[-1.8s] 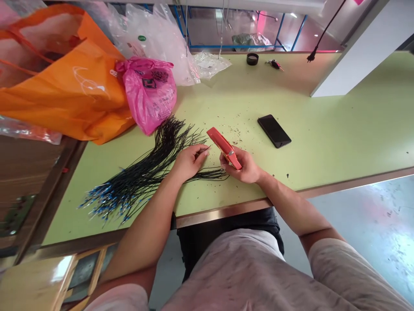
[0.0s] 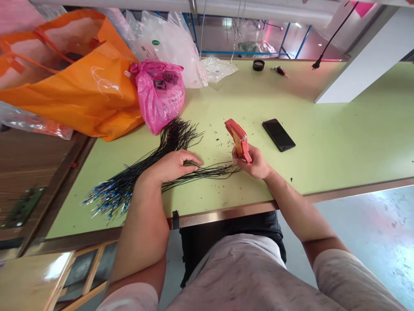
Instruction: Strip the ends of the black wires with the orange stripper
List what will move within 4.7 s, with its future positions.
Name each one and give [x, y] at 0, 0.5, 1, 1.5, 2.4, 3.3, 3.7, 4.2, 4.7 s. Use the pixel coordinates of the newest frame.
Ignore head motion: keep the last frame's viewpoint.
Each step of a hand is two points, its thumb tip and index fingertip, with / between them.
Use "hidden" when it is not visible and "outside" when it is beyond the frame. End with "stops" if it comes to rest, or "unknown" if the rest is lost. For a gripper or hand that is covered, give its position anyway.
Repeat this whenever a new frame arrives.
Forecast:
orange wire stripper: [239, 141] [237, 140] [238, 140] [237, 140] [216, 160] [215, 161] [212, 165] stops
thin black wires: [193, 163] [207, 154] [219, 155] [219, 159] [197, 158] [194, 160] [193, 162] stops
left hand: [198, 167]/[202, 166] [209, 158]/[209, 158] [220, 156]/[221, 154] [224, 161]/[223, 162] [217, 160]/[213, 152] [210, 163]/[212, 161] [211, 165]/[212, 163] [210, 167]/[207, 167] [208, 166]/[208, 167]
right hand: [232, 163]/[236, 159] [233, 162]/[234, 156] [231, 161]/[233, 154] [230, 160]/[233, 152] [229, 165]/[227, 154] [228, 164]/[227, 153] [225, 165]/[224, 156] [224, 166]/[224, 156] [224, 167]/[225, 160]

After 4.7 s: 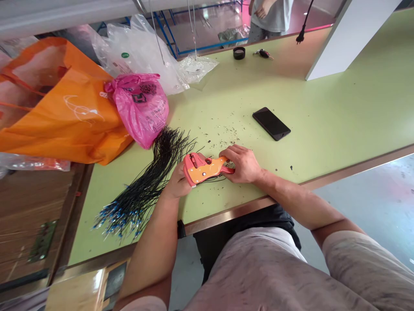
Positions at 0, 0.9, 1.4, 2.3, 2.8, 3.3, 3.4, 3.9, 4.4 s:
orange wire stripper: [206, 169] [205, 166] [204, 168] [205, 165] [204, 166] [205, 163] [205, 160] [231, 128] [234, 126]
thin black wires: [183, 171] [183, 168] [183, 168] [182, 167] [182, 166] [184, 171] [186, 169] [203, 159] [202, 154]
left hand: [199, 171]/[202, 171] [203, 167]/[205, 163] [201, 167]/[204, 162] [200, 164]/[204, 160] [197, 162]/[204, 160] [205, 168]/[203, 160] [205, 165]/[204, 161] [208, 162]/[208, 152] [206, 158]/[202, 148]
right hand: [218, 168]/[219, 161] [218, 164]/[217, 154] [218, 167]/[217, 156] [220, 164]/[217, 154] [219, 165]/[216, 153] [218, 166]/[223, 164] [219, 166]/[224, 164] [223, 148]/[230, 144] [224, 147]/[229, 142]

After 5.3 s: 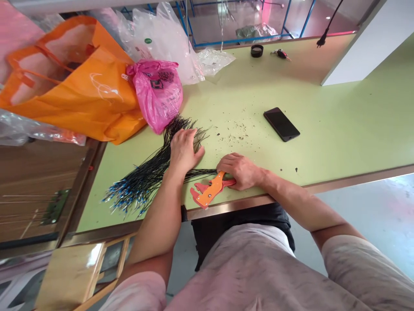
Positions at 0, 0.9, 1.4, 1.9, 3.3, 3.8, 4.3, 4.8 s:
orange wire stripper: [212, 189] [223, 150] [232, 137] [228, 142] [227, 156] [216, 179] [223, 165] [249, 118]
thin black wires: hidden hidden [217, 162] [214, 154] [208, 152] [214, 148] [211, 149] [214, 145]
left hand: [203, 148]/[198, 131] [209, 150]/[209, 149] [217, 165]/[216, 166] [219, 157]/[219, 156] [223, 155]/[221, 153] [221, 148]/[220, 148] [221, 149]/[220, 150] [218, 147]/[219, 148]
right hand: [226, 183]/[218, 174] [236, 164]/[228, 153] [239, 155]/[234, 145] [236, 159]/[231, 149] [236, 164]/[227, 151] [230, 178]/[218, 168] [232, 169]/[223, 156] [241, 140]/[239, 131]

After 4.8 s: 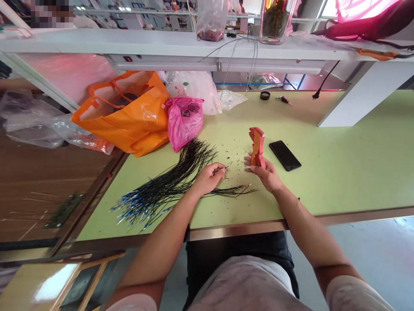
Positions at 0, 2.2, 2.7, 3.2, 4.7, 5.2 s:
orange wire stripper: [257, 148] [225, 175] stops
thin black wires: [224, 168] [209, 172] [207, 176] [207, 173] hidden [205, 174]
left hand: [228, 169]/[227, 170] [226, 176]/[218, 179] stops
right hand: [249, 166]/[248, 157] [231, 181]/[237, 168] [231, 179]/[239, 179] [230, 181]/[237, 168] [230, 181]/[236, 169] [228, 184]/[235, 170]

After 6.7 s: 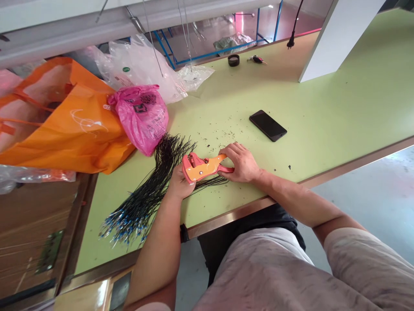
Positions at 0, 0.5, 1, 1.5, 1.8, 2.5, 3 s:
orange wire stripper: [204, 168] [205, 168] [205, 163] [221, 142] [216, 152] [226, 143] [222, 142]
thin black wires: [183, 171] [183, 171] [185, 173] [207, 163] [207, 164] [213, 165] [205, 163]
left hand: [202, 167]/[203, 163] [198, 166]/[202, 167] [204, 167]/[202, 166] [206, 165]/[205, 165] [211, 167]/[208, 166] [218, 168]/[218, 167] [210, 162]/[210, 162]
right hand: [215, 172]/[217, 156] [216, 171]/[217, 157] [215, 167]/[226, 165] [221, 164]/[220, 157] [219, 170]/[220, 163] [217, 168]/[223, 162] [221, 158]/[226, 149]

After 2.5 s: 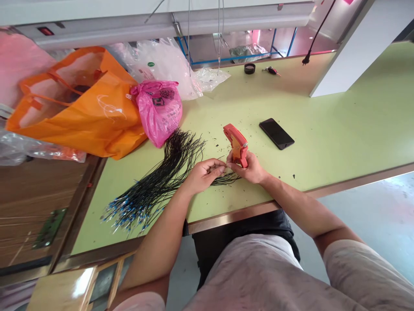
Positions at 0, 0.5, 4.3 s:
orange wire stripper: [237, 145] [232, 144] [214, 164]
left hand: [226, 168]/[225, 167] [219, 162]/[218, 162] unknown
right hand: [225, 168]/[231, 163] [230, 159]/[235, 151] [226, 166]/[226, 154]

